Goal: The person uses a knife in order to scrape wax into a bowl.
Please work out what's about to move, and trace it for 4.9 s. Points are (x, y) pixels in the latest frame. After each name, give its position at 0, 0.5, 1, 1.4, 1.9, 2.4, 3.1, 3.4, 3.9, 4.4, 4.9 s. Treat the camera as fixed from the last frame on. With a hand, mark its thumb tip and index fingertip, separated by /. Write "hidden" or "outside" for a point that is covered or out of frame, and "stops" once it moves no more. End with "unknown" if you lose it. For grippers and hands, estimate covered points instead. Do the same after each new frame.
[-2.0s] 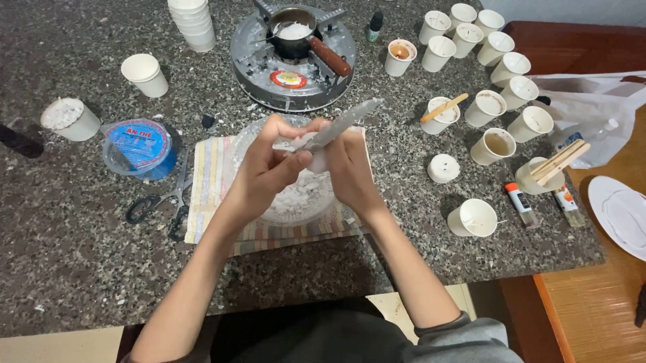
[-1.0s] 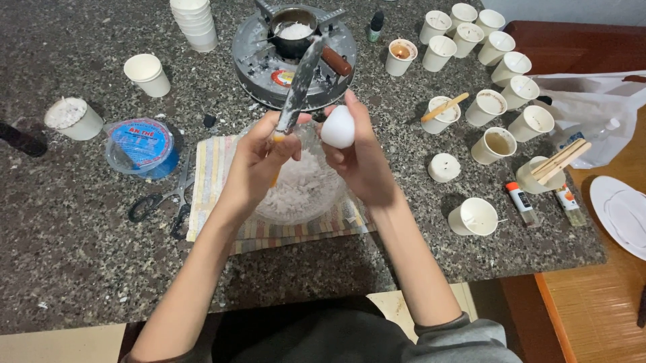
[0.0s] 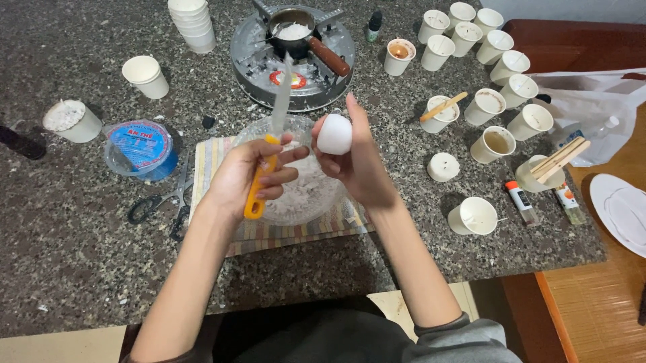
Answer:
knife with yellow handle: (275, 133) (294, 149) (314, 166) (320, 171) (325, 168) (317, 158) (312, 154) (318, 168) (313, 152) (318, 169) (314, 162)
white lump of wax: (334, 134) (339, 133) (342, 138) (341, 145) (334, 148) (332, 148) (331, 163) (337, 147) (330, 164) (334, 148) (329, 149)
left hand: (278, 151)/(291, 139) (291, 138)/(314, 114) (321, 177)/(318, 119) (325, 180)/(326, 127) (323, 177)/(322, 133) (323, 163)/(329, 121) (317, 154)/(321, 141) (321, 175)/(328, 127) (313, 157)/(319, 144) (324, 176)/(332, 129) (312, 169)/(323, 125)
right hand: (351, 95)/(312, 135) (357, 99)/(324, 129) (347, 102)/(321, 133) (344, 105)/(322, 130) (334, 117)/(316, 134) (338, 116)/(313, 137) (327, 126)/(311, 148) (332, 112)/(318, 138) (322, 130)/(307, 150) (337, 120)/(313, 132) (335, 118)/(309, 128)

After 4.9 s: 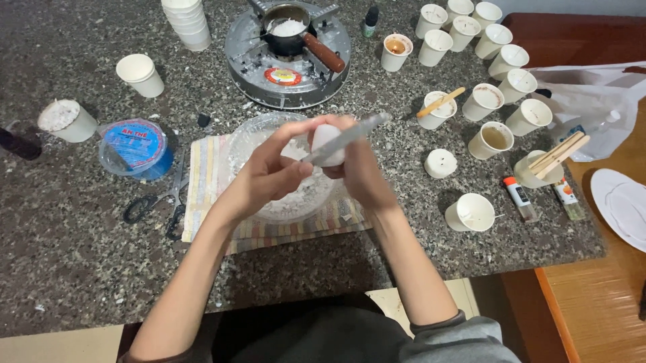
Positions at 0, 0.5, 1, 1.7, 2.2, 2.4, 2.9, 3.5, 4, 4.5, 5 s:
knife with yellow handle: (313, 158) (307, 148) (315, 171) (318, 173) (311, 146) (308, 151) (316, 168) (308, 147) (315, 165) (310, 153) (270, 141)
white lump of wax: (328, 145) (327, 157) (337, 144) (337, 150) (328, 158) (327, 147) (331, 146) (319, 149) (323, 146) (317, 155) (314, 146)
left hand: (311, 165)/(322, 121) (302, 156)/(312, 139) (315, 179)/(328, 125) (314, 179)/(322, 140) (303, 156)/(311, 142) (299, 158)/(319, 125) (317, 177)/(325, 131) (303, 153)/(311, 128) (315, 170)/(318, 131) (306, 159)/(308, 141) (290, 142)/(286, 102)
right hand: (333, 114)/(307, 124) (323, 120)/(304, 145) (335, 120)/(313, 127) (326, 118)/(318, 144) (321, 118)/(306, 145) (325, 113)/(306, 139) (331, 113)/(317, 134) (322, 114)/(305, 132) (326, 112)/(305, 128) (322, 116)/(302, 133) (324, 106)/(303, 152)

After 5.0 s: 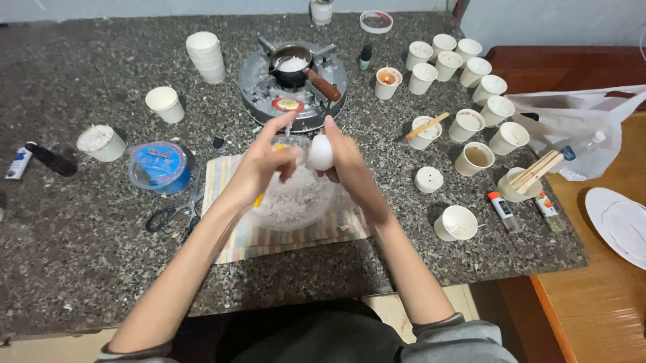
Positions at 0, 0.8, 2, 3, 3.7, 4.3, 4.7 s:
knife with yellow handle: (281, 147) (269, 120) (319, 132) (325, 144) (324, 142) (314, 122) (319, 136)
white lump of wax: (321, 152) (318, 125) (334, 107) (338, 124) (334, 130) (333, 125) (331, 120)
left hand: (299, 148)/(295, 113) (264, 107)/(289, 110) (319, 143)/(315, 97) (328, 152)/(329, 118) (328, 147)/(324, 129) (305, 131)/(319, 110) (318, 138)/(321, 102)
right hand: (331, 116)/(311, 158) (327, 116)/(312, 119) (339, 107)/(334, 92) (353, 98)/(339, 119) (345, 100)/(333, 123) (334, 100)/(310, 116) (346, 99)/(312, 129)

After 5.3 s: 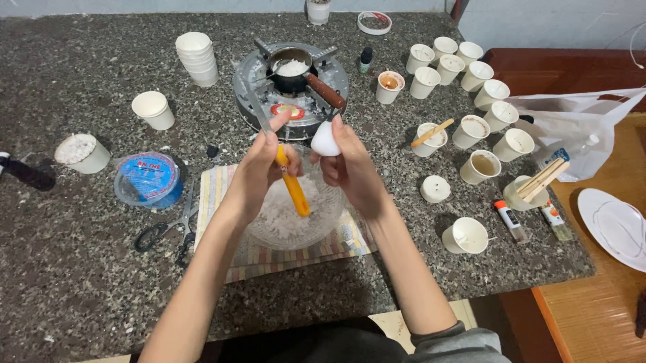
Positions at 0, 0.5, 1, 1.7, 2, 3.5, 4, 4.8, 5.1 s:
knife with yellow handle: (275, 144) (283, 149) (282, 152) (322, 172) (325, 175) (318, 163) (326, 175) (309, 151) (326, 176)
white lump of wax: (326, 139) (325, 141) (323, 143) (342, 144) (340, 149) (329, 157) (338, 151) (325, 163) (334, 154)
left hand: (267, 130)/(290, 113) (313, 160)/(314, 135) (304, 163)/(315, 134) (325, 179)/(322, 127) (329, 182)/(329, 134) (324, 168)/(324, 141) (331, 179)/(332, 134) (312, 156)/(316, 147) (333, 180)/(332, 134)
right hand: (337, 114)/(317, 136) (342, 117)/(314, 147) (335, 126)/(326, 133) (347, 120)/(323, 138) (341, 125)/(322, 143) (329, 129)/(313, 154) (340, 130)/(324, 152) (324, 138)/(309, 162) (335, 131)/(312, 153)

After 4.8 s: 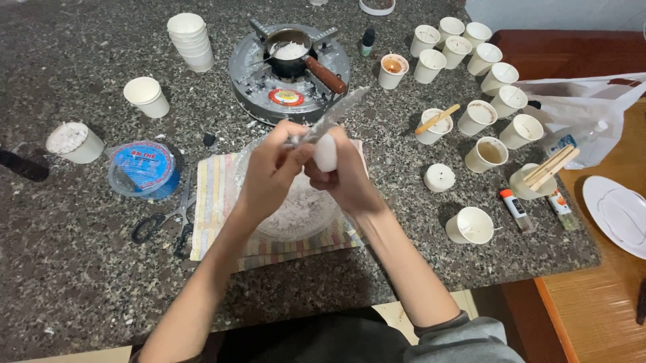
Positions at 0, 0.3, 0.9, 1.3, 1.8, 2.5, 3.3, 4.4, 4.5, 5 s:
knife with yellow handle: (308, 139) (325, 165) (313, 141) (325, 161) (327, 158) (326, 165) (313, 141) (312, 143) (314, 145) (323, 160)
white lump of wax: (325, 151) (334, 142) (330, 149) (331, 142) (330, 144) (335, 142) (325, 155) (322, 155) (325, 153) (334, 141)
left hand: (311, 144)/(315, 135) (333, 169)/(332, 121) (319, 149)/(325, 132) (329, 168)/(329, 126) (329, 163)/(326, 129) (336, 173)/(333, 120) (315, 146)/(317, 141) (312, 149)/(312, 140) (317, 152)/(315, 138) (328, 163)/(328, 121)
right hand: (324, 125)/(309, 151) (335, 117)/(311, 141) (324, 125)/(314, 150) (338, 111)/(323, 140) (335, 111)/(324, 141) (345, 112)/(327, 137) (330, 125)/(319, 148) (336, 127)/(325, 148) (332, 120)/(315, 147) (340, 119)/(323, 134)

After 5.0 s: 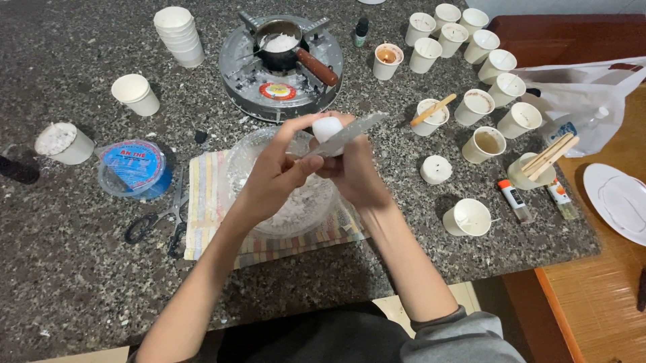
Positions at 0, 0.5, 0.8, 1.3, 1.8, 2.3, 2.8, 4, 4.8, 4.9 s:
right hand: (334, 112)/(317, 127) (327, 114)/(315, 141) (329, 115)/(322, 137) (322, 120)/(313, 145) (320, 121)/(319, 145) (328, 115)/(317, 139) (323, 120)/(320, 139) (327, 115)/(322, 131) (334, 109)/(321, 131) (333, 110)/(322, 132)

